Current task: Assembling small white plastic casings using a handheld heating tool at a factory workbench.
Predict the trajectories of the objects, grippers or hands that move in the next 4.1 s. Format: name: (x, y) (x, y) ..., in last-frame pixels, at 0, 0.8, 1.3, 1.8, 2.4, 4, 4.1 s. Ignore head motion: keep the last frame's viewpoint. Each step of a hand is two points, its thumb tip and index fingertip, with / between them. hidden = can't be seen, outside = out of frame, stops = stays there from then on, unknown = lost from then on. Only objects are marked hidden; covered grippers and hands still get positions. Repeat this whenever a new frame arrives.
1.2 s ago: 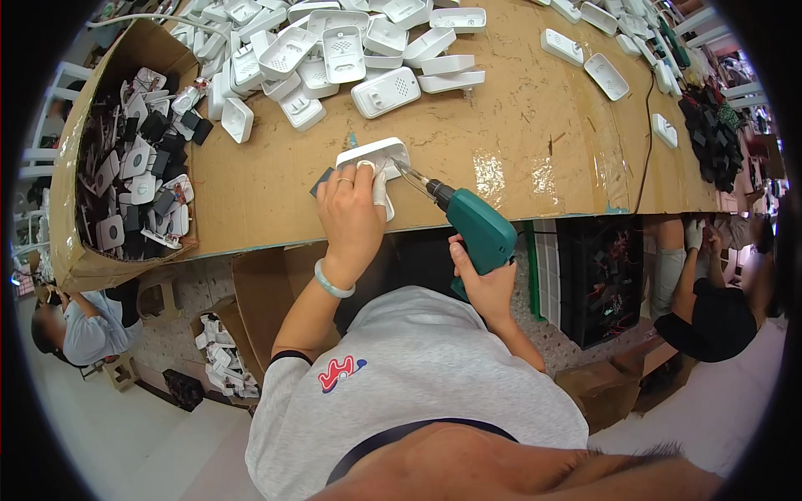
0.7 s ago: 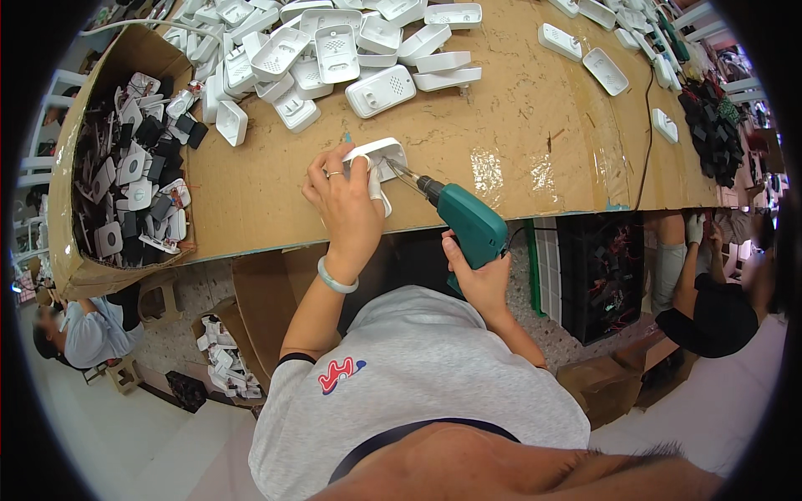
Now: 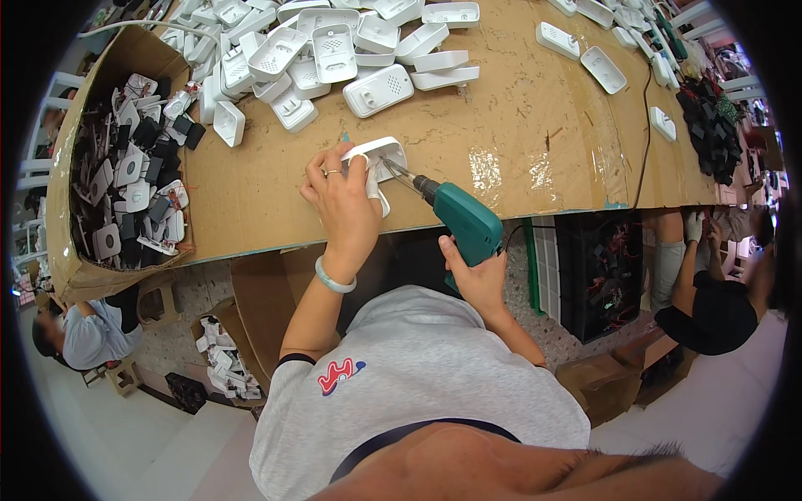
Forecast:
green soldering gun: (466, 222) (468, 220) (481, 226) (491, 234) (485, 225) (466, 211) (466, 211)
right hand: (443, 239)/(447, 243) (445, 237)/(446, 239) (455, 247)/(456, 241) (464, 254)/(465, 245) (460, 244)/(459, 241) (444, 228)/(447, 227) (444, 227)/(447, 226)

